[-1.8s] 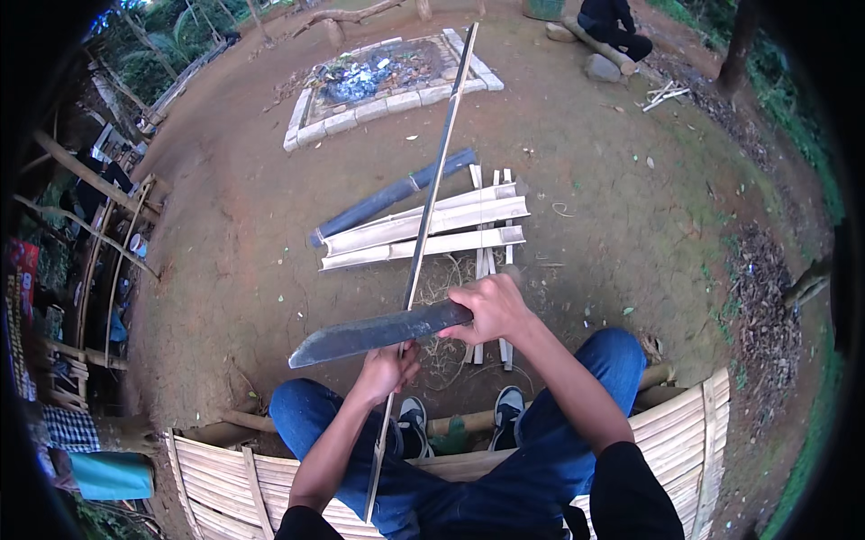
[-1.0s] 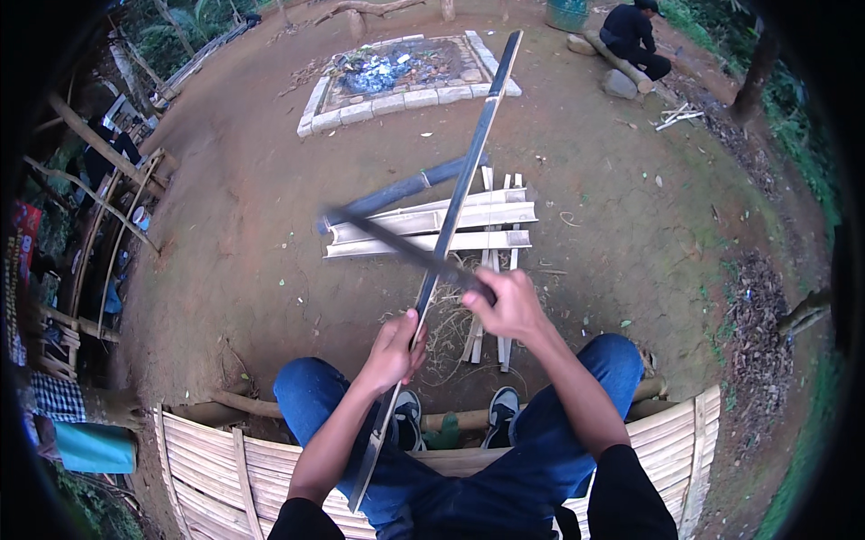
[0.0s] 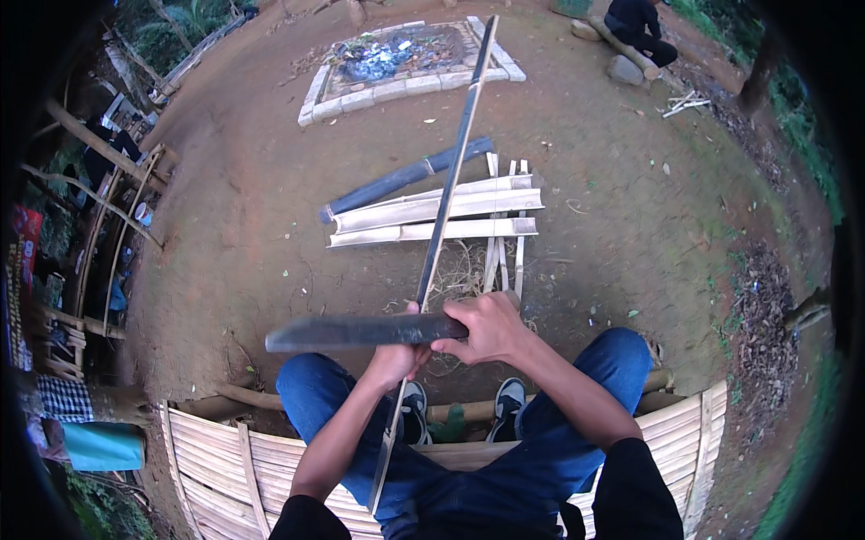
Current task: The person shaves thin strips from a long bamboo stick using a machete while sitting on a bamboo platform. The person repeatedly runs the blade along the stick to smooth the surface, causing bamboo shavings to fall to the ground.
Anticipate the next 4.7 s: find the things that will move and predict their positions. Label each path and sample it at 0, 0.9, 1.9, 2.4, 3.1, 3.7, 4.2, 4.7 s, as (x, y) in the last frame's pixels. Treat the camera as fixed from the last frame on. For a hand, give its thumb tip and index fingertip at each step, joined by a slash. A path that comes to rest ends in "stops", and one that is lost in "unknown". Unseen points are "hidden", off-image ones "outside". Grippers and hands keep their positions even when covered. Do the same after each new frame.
machete: (385, 331) (396, 288) (415, 271) (410, 316) (433, 246) (402, 329) (401, 302) (420, 266)
long dark-skinned bamboo strip: (428, 270) (432, 270) (444, 273) (456, 277) (419, 263) (433, 270) (443, 275) (447, 274)
left hand: (413, 306)/(425, 338) (413, 300)/(425, 335) (425, 316)/(427, 352) (430, 316)/(430, 352) (396, 295)/(408, 333) (407, 303)/(418, 347) (418, 307)/(428, 349) (422, 307)/(427, 351)
right hand: (432, 347)/(459, 323) (436, 315)/(465, 295) (459, 280)/(484, 277) (449, 327)/(482, 297) (475, 282)/(493, 275) (445, 341)/(466, 308) (451, 321)/(479, 297) (461, 298)/(488, 287)

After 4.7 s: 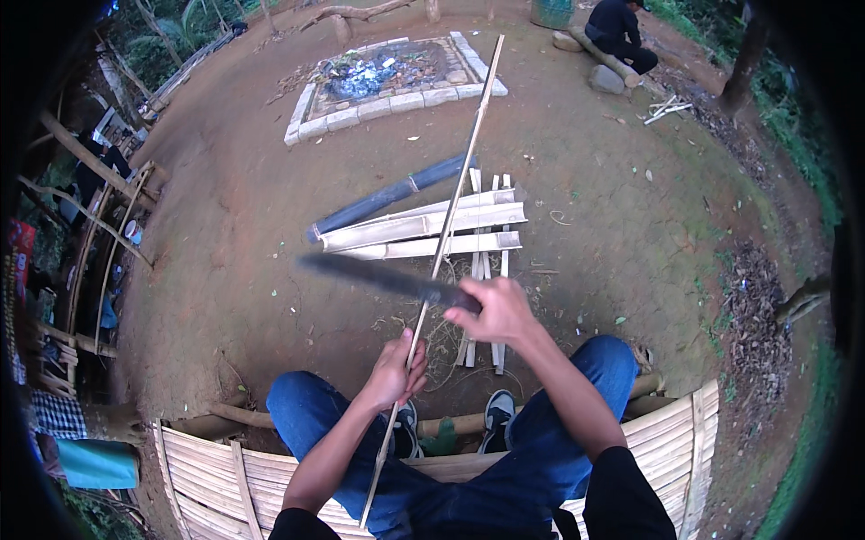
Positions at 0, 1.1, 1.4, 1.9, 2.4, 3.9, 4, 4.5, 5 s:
machete: (403, 283) (407, 273) (471, 192) (444, 218) (480, 183) (524, 168) (479, 200) (573, 174) (473, 241)
long dark-skinned bamboo strip: (428, 290) (424, 289) (417, 285) (426, 285) (429, 290) (443, 307) (441, 306) (445, 324) (435, 324)
left hand: (405, 323)/(412, 365) (403, 324)/(407, 361) (395, 326)/(401, 364) (408, 323)/(407, 358) (406, 330)/(405, 364) (419, 348)/(413, 379) (418, 350)/(411, 381) (420, 365)/(414, 390) (427, 364)/(419, 380)
right hand: (443, 313)/(469, 302) (446, 303)/(476, 289) (486, 241)/(503, 259) (467, 264)/(488, 269) (492, 234)/(505, 256) (525, 214)/(526, 237) (492, 252)/(500, 265) (566, 192)/(552, 226) (498, 271)/(520, 269)

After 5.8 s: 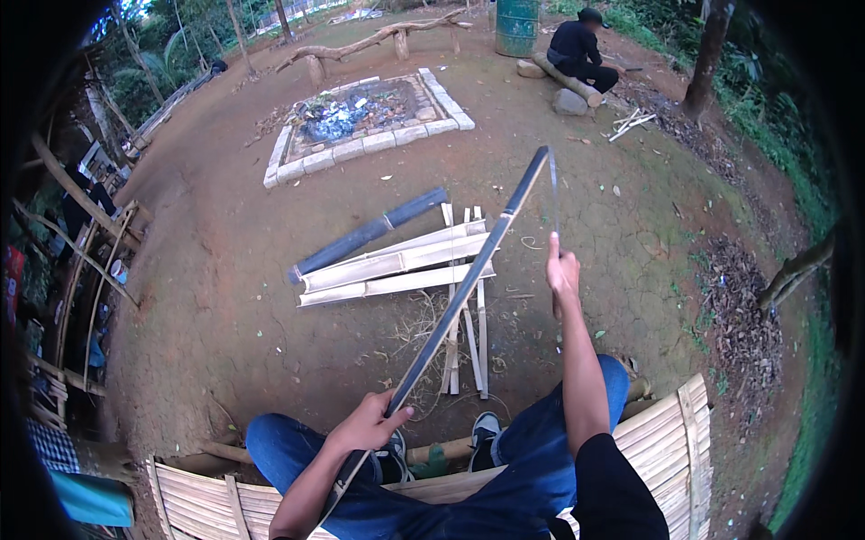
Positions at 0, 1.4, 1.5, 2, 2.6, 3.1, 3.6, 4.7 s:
machete: (556, 219) (421, 289) (429, 260) (457, 282) (456, 279) (488, 276) (471, 291) (494, 280)
long dark-skinned bamboo strip: (427, 352) (397, 341) (393, 344) (378, 378) (281, 331) (243, 357) (294, 384) (304, 389)
left hand: (411, 411)/(403, 414) (407, 373)/(397, 380) (405, 371)/(396, 377) (396, 347)/(392, 354) (273, 305)/(281, 310) (233, 350)/(249, 344) (252, 390)/(269, 380) (305, 393)/(296, 385)
right hand: (553, 236)/(546, 262) (454, 320)/(468, 307) (464, 302)/(479, 299) (488, 322)/(491, 304) (467, 317)/(463, 314) (469, 300)/(472, 300) (446, 320)/(456, 309) (500, 281)/(479, 293)

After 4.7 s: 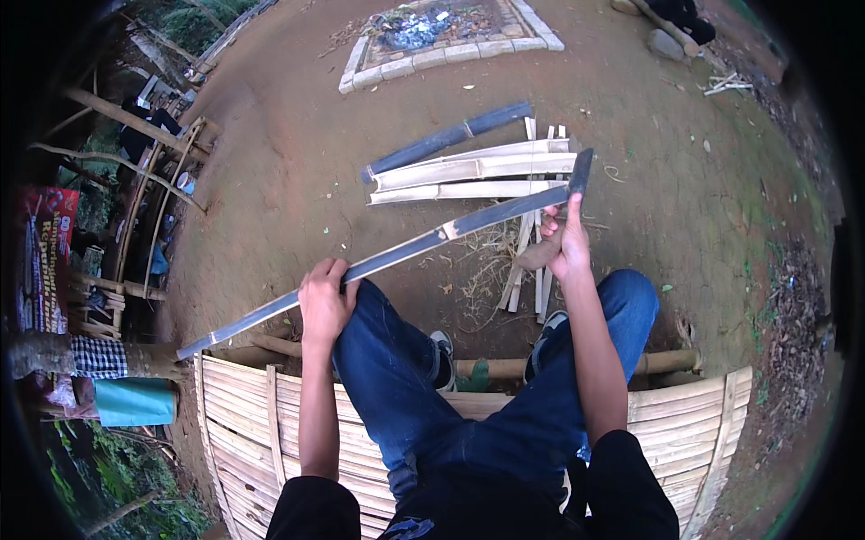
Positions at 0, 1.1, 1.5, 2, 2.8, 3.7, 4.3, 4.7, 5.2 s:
machete: (573, 192) (544, 188) (540, 189) (429, 288) (438, 286) (441, 289) (514, 179) (445, 267) (507, 206)
long dark-skinned bamboo strip: (354, 273) (377, 137) (332, 169) (419, 293) (433, 316) (431, 316) (432, 310) (434, 311) (447, 346)
left hand: (356, 278)/(347, 269) (387, 140)/(388, 140) (369, 159)/(355, 176) (428, 264)/(428, 286) (447, 300)/(446, 315) (444, 308)/(438, 319) (440, 306)/(432, 319) (446, 305)/(439, 320) (458, 326)/(456, 338)
right hand: (579, 194)/(556, 203) (532, 242)/(551, 240) (530, 249)/(552, 244) (467, 306)/(495, 290) (477, 289)/(500, 280) (477, 294)/(505, 284) (518, 234)/(533, 245) (481, 286)/(502, 275) (484, 261)/(490, 266)

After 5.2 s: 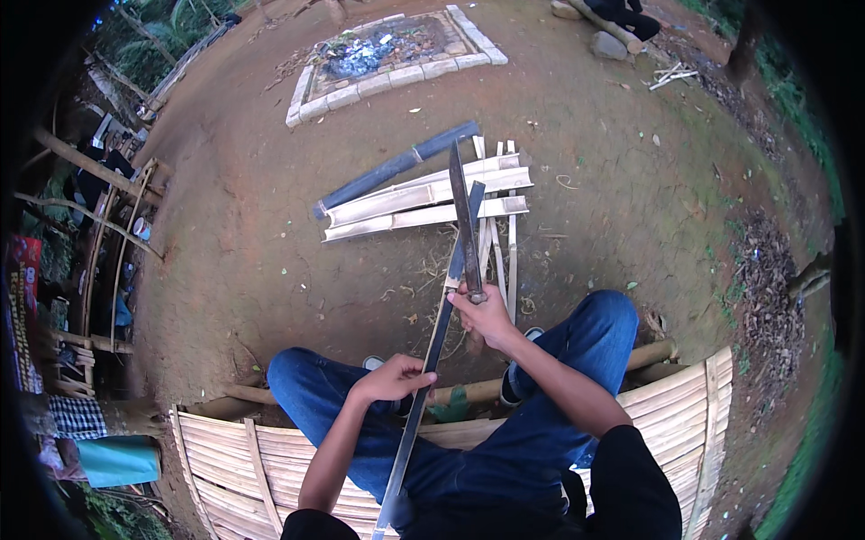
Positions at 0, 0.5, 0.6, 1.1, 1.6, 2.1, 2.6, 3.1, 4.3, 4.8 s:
machete: (466, 236) (404, 292) (398, 309) (399, 320) (417, 268) (397, 303) (397, 323) (406, 285) (405, 284) (404, 291)
long dark-skinned bamboo strip: (424, 385) (401, 357) (388, 367) (383, 375) (382, 370) (383, 365) (381, 370) (378, 377) (378, 362) (380, 367)
left hand: (432, 364)/(432, 374) (402, 302)/(413, 322) (396, 307)/(401, 324) (406, 325)/(409, 340) (399, 320)/(404, 340) (402, 323)/(404, 346) (401, 326)/(400, 345) stops
right hand: (449, 295)/(456, 299) (437, 327)/(456, 320) (435, 332)/(458, 322) (438, 335)/(464, 320) (445, 308)/(470, 306) (437, 328)/(461, 315) (440, 327)/(462, 312) (442, 309)/(467, 300) stops

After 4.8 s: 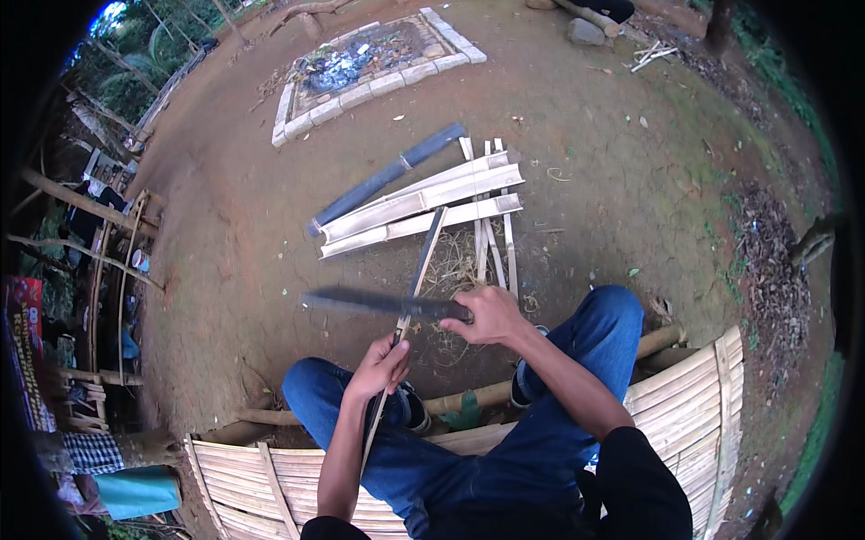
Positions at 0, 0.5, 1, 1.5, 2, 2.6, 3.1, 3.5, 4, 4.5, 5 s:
machete: (401, 306) (406, 323) (419, 276) (414, 275) (403, 304) (407, 338) (411, 315) (400, 332) (394, 335) (392, 325) (394, 342)
long dark-skinned bamboo strip: (384, 385) (391, 380) (387, 386) (393, 381) (400, 383) (391, 386) (391, 373) (398, 380) (403, 378) (407, 379) (412, 380)
left hand: (405, 339)/(402, 356) (411, 334)/(412, 351) (409, 334)/(414, 343) (416, 339)/(418, 348) (428, 347)/(428, 353) (411, 343)/(409, 357) (415, 328)/(415, 336) (420, 340)/(417, 347) (426, 350)/(421, 360) (430, 350)/(424, 353) (434, 352)/(427, 355)
right hand: (444, 324)/(465, 308) (446, 324)/(470, 308) (450, 307)/(476, 298) (449, 310)/(477, 298) (450, 311)/(475, 300) (446, 338)/(467, 311) (450, 325)/(472, 299) (439, 341)/(464, 317) (436, 350)/(463, 327) (431, 337)/(456, 313) (431, 339)/(455, 315)

